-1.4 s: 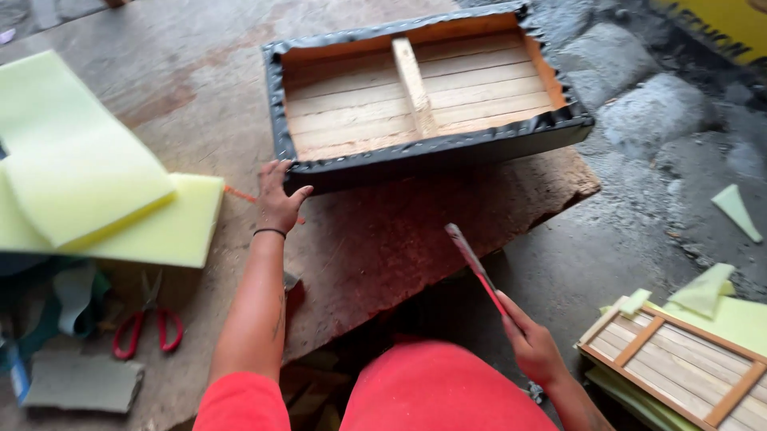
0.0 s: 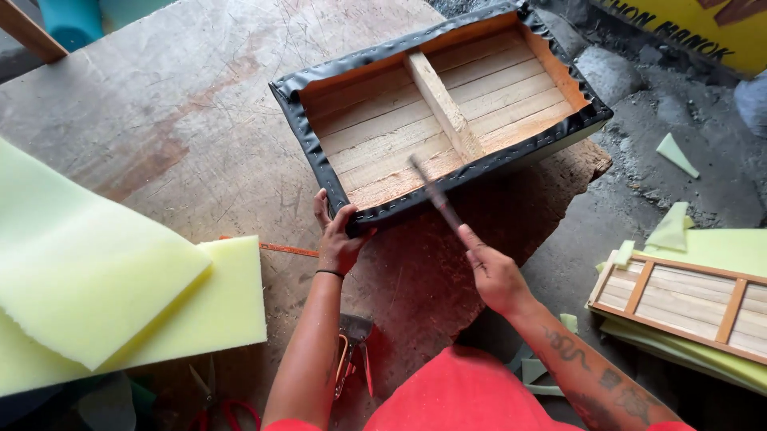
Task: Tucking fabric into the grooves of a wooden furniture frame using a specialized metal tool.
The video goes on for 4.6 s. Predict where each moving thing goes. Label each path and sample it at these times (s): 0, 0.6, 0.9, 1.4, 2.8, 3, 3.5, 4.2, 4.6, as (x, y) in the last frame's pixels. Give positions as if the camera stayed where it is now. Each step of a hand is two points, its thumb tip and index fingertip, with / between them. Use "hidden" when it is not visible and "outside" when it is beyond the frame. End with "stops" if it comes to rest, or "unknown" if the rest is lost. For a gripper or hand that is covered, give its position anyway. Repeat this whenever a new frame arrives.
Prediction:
long flat metal tool with red handle: (442, 204) (434, 197) (437, 194) (430, 203) (430, 203) (417, 209) (410, 198) (418, 199) (413, 208)
left hand: (378, 231)/(357, 211) (377, 231)/(356, 212) (375, 231)/(354, 211) (376, 228)/(354, 208) (374, 231)/(346, 192) (372, 230)/(343, 188) (373, 231)/(336, 186) stops
right hand: (469, 249)/(458, 226) (457, 245)/(449, 220) (460, 240)/(453, 214) (458, 248)/(449, 225) (461, 251)/(451, 228) (447, 253)/(436, 231) (446, 244)/(434, 219) (448, 244)/(438, 220) (446, 249)/(434, 225)

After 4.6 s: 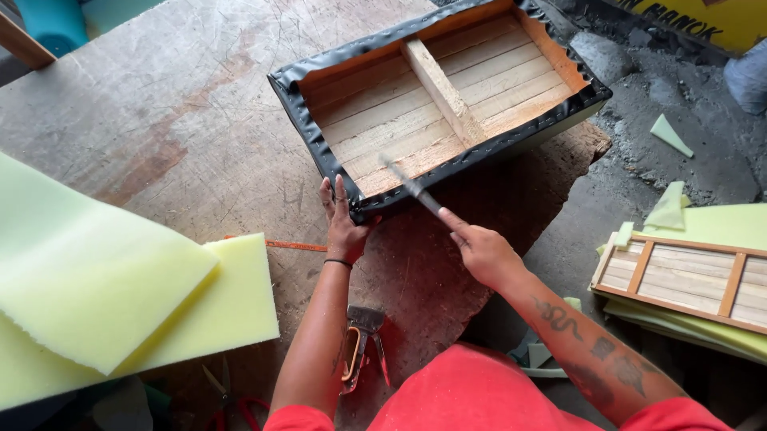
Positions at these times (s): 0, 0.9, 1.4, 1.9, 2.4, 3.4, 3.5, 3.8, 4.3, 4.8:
wooden frame with black vinyl edging: (439, 99) (444, 100) (459, 95) (482, 82) (472, 84) (474, 90) stops
long flat metal tool with red handle: (422, 195) (414, 184) (399, 197) (338, 211) (356, 243) (364, 267) (365, 262) (369, 259) (375, 265) (376, 261)
left hand: (383, 218)/(339, 175) (385, 222)/(328, 180) (416, 255)/(416, 237) (361, 268)/(372, 268) (374, 318)/(367, 281) (386, 325)/(369, 301) (390, 324)/(377, 301) (395, 324)/(381, 300) (396, 324)/(379, 300) (400, 321)/(383, 294)
right hand: (457, 235)/(443, 212) (447, 231)/(434, 204) (436, 255)/(425, 224) (420, 157)/(410, 146) (422, 181)/(427, 187) stops

